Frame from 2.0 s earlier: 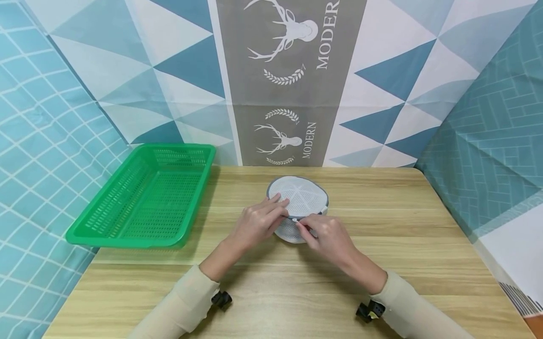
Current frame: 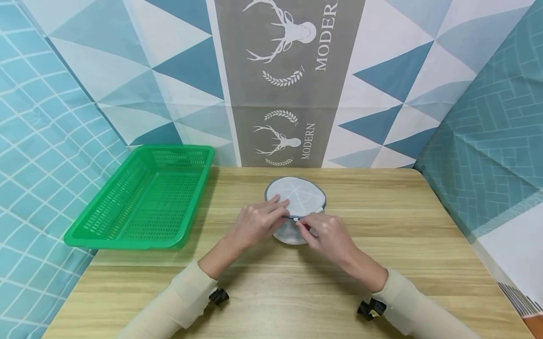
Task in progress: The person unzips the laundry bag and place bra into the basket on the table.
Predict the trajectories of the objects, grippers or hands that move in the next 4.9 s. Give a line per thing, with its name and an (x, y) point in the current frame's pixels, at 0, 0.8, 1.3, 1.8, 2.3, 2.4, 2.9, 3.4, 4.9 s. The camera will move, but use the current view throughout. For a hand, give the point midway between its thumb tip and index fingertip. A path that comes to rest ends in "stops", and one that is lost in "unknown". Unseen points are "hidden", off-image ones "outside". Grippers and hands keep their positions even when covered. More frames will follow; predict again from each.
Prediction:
left hand: (283, 217) (280, 218) (283, 216) (278, 217) (283, 216) (283, 216) (279, 216) (278, 219) (267, 202)

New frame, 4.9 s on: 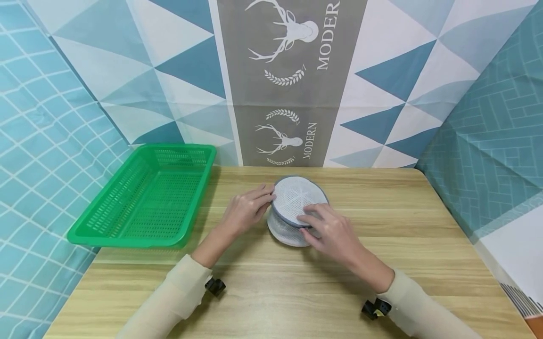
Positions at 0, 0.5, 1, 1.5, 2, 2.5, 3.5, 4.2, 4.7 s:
left hand: (268, 201) (277, 217) (274, 211) (271, 204) (272, 209) (276, 217) (269, 210) (272, 211) (267, 209)
right hand: (296, 226) (315, 220) (316, 219) (302, 226) (309, 221) (315, 216) (307, 221) (310, 218) (301, 222)

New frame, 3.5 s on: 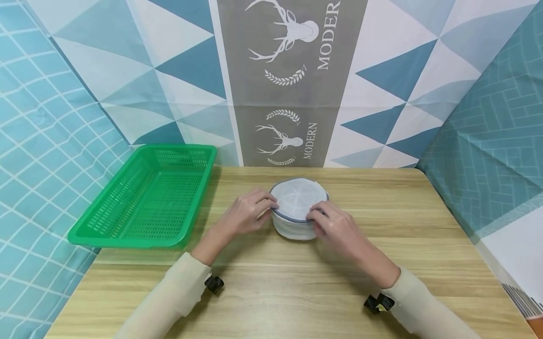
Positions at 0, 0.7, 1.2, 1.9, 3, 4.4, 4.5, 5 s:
left hand: (269, 210) (273, 212) (267, 209) (280, 221) (267, 218) (255, 214) (253, 209) (261, 202)
right hand: (307, 222) (310, 218) (301, 223) (318, 216) (311, 219) (323, 210) (324, 208) (322, 204)

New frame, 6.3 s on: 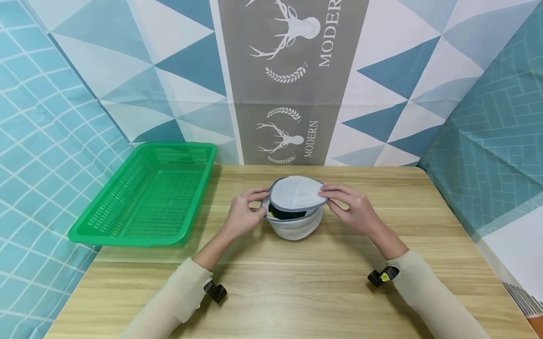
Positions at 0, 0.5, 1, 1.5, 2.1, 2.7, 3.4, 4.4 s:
right hand: (320, 198) (319, 178) (322, 160) (321, 150) (318, 146) (316, 155) (314, 166) (320, 171)

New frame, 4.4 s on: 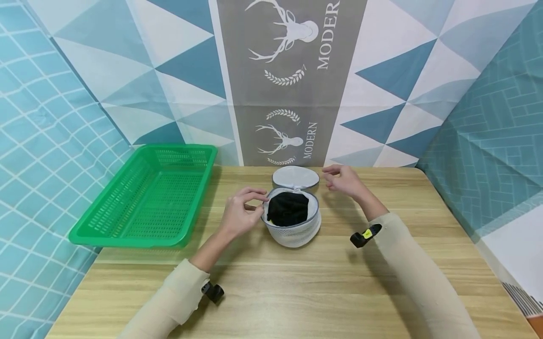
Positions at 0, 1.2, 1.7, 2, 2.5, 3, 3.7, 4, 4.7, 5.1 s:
left hand: (259, 205) (270, 206) (269, 208) (269, 210) (277, 200) (274, 204) (276, 214) (275, 217) (276, 217) (274, 212)
right hand: (319, 172) (300, 202) (301, 210) (306, 209) (304, 209) (305, 212) (302, 215) (302, 216) (302, 216) (307, 216)

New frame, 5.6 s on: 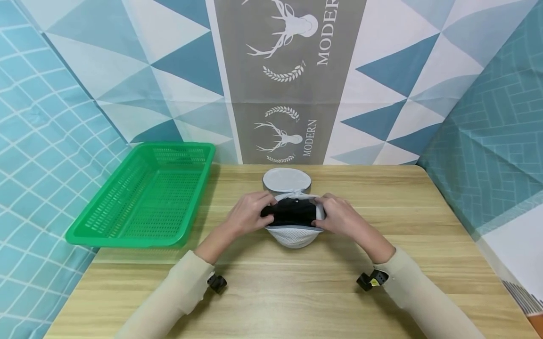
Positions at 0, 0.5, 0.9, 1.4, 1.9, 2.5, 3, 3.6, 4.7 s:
black bra: (291, 212) (293, 213) (292, 208) (294, 207) (295, 209) (290, 199) (291, 201) (292, 199) (287, 189)
left hand: (268, 211) (277, 214) (274, 209) (275, 209) (276, 210) (264, 201) (269, 200) (271, 200) (264, 195)

